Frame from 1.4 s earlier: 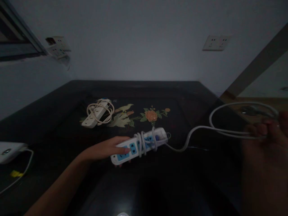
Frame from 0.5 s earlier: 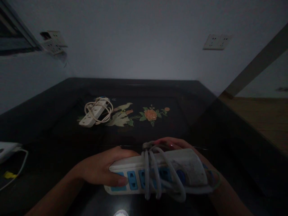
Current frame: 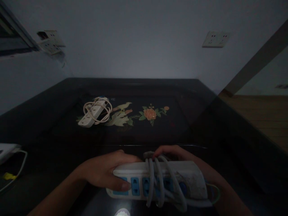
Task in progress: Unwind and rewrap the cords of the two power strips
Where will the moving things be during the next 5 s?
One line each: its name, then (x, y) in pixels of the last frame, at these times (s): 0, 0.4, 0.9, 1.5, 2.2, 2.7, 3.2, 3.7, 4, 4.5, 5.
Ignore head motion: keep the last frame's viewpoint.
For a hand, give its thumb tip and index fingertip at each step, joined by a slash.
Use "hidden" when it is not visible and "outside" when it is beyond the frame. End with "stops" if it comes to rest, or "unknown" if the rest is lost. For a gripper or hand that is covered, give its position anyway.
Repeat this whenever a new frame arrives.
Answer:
white power strip with blue sockets: (157, 181) (151, 169) (142, 140) (149, 186) (121, 112) (101, 107) (114, 110) (126, 117) (125, 118) (129, 122) (132, 123)
left hand: (129, 194)/(139, 180) (130, 180)/(139, 170) (133, 146)/(139, 140) (129, 196)/(137, 184) (116, 124)/(123, 118) (103, 116)/(107, 110) (115, 120)/(118, 113) (122, 128)/(124, 118) (118, 128)/(123, 121) (125, 130)/(127, 122) (127, 131)/(129, 124)
right hand: (164, 171)/(156, 160) (174, 145)/(172, 143) (189, 132)/(185, 127) (191, 129)/(190, 127) (181, 133)/(178, 122) (206, 121)/(204, 115) (183, 130)/(181, 121) (166, 146)/(164, 145) (167, 156)/(162, 149) (160, 162)/(159, 152) (159, 129)/(156, 119)

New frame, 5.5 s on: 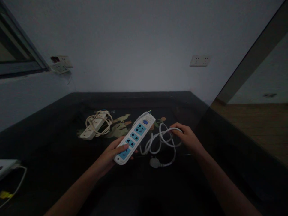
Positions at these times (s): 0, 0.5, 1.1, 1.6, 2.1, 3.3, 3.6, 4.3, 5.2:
white power strip with blue sockets: (135, 138) (137, 141) (132, 135) (138, 142) (142, 158) (148, 159) (147, 156) (142, 145) (124, 134)
left hand: (131, 143)/(134, 137) (133, 146)/(135, 140) (127, 144)/(131, 136) (133, 149)/(136, 142) (134, 163)/(140, 153) (131, 168)/(143, 156) (134, 165)/(143, 154) (133, 160)/(141, 147) (108, 144)/(124, 138)
right hand: (170, 129)/(170, 132) (174, 137)/(173, 140) (177, 126)/(174, 129) (176, 128)/(177, 132) (172, 129)/(173, 133) (170, 136)/(165, 130) (154, 141)/(148, 135) (156, 138)/(149, 135) (168, 169)/(160, 157)

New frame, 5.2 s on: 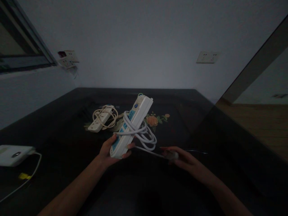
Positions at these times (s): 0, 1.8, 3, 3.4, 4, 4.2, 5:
white power strip with blue sockets: (131, 126) (137, 141) (129, 145) (137, 145) (116, 132) (103, 123) (140, 143)
left hand: (118, 134)/(131, 130) (122, 137)/(141, 142) (115, 143)/(131, 149) unknown
right hand: (173, 161)/(165, 149) (237, 143)/(228, 135) (155, 147)/(154, 151) (160, 142)/(161, 146) (185, 130)/(183, 133) (194, 126)/(193, 127) (182, 128)/(176, 125)

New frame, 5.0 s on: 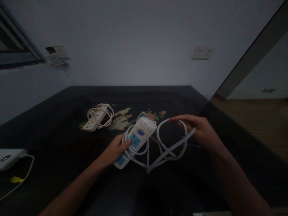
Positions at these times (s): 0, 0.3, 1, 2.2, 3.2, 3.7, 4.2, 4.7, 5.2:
white power strip with blue sockets: (136, 140) (134, 140) (134, 139) (135, 139) (140, 148) (127, 134) (134, 138) (135, 139) (143, 147)
left hand: (133, 140)/(135, 143) (130, 138)/(132, 141) (133, 138)/(132, 141) (134, 138)/(135, 140) (139, 148)/(142, 136) (124, 131)/(129, 126) (133, 131)/(131, 122) (138, 146)/(133, 124) (143, 156)/(142, 132)
right hand: (177, 124)/(171, 121) (174, 128)/(165, 127) (171, 130)/(174, 133) (163, 157)/(167, 143) (215, 110)/(217, 112) (231, 112)/(230, 113) (200, 96)/(201, 99) (141, 106)/(143, 106) (110, 106)/(114, 101)

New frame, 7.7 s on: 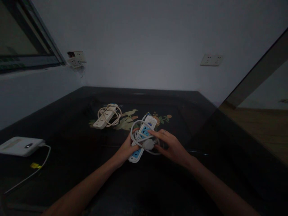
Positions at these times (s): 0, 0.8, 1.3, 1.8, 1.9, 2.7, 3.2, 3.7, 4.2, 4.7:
white power strip with blue sockets: (143, 138) (146, 141) (149, 144) (149, 143) (151, 142) (152, 141) (153, 141) (156, 142) (154, 140) (153, 141)
left hand: (144, 145)/(140, 130) (140, 150)/(140, 130) (146, 146)/(144, 132) (148, 149)/(146, 134) (149, 150)/(146, 135) (151, 155)/(148, 135) (149, 152)/(146, 135) (149, 157)/(148, 135) (149, 155)/(148, 133) (150, 155)/(148, 135)
right hand: (155, 145)/(147, 131) (160, 134)/(158, 130) (162, 130)/(159, 122) (159, 134)/(158, 123) (161, 132)/(161, 121) (161, 133)/(161, 120) (173, 125)/(170, 118) (177, 121)/(173, 119) (173, 126)/(173, 115) (168, 129)/(170, 118)

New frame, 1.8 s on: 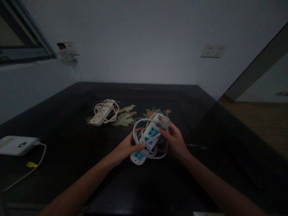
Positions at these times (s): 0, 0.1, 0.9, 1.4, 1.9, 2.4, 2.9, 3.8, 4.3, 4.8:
white power strip with blue sockets: (148, 139) (150, 138) (150, 137) (152, 137) (154, 137) (153, 136) (152, 136) (150, 141) stops
left hand: (147, 146)/(145, 130) (147, 146)/(145, 131) (149, 151)/(147, 131) (148, 148)/(145, 131) (147, 154)/(147, 131) (148, 151)/(146, 129) (149, 151)/(146, 130) (149, 154)/(148, 130) (145, 143)/(147, 131) (147, 147)/(148, 131)
right hand: (158, 129)/(157, 118) (160, 127)/(160, 116) (160, 128)/(160, 116) (173, 120)/(169, 112) (177, 116)/(172, 114) (173, 121)/(173, 110) (167, 124)/(169, 113) (160, 130)/(152, 118) (157, 132)/(152, 128) (158, 131)/(154, 119)

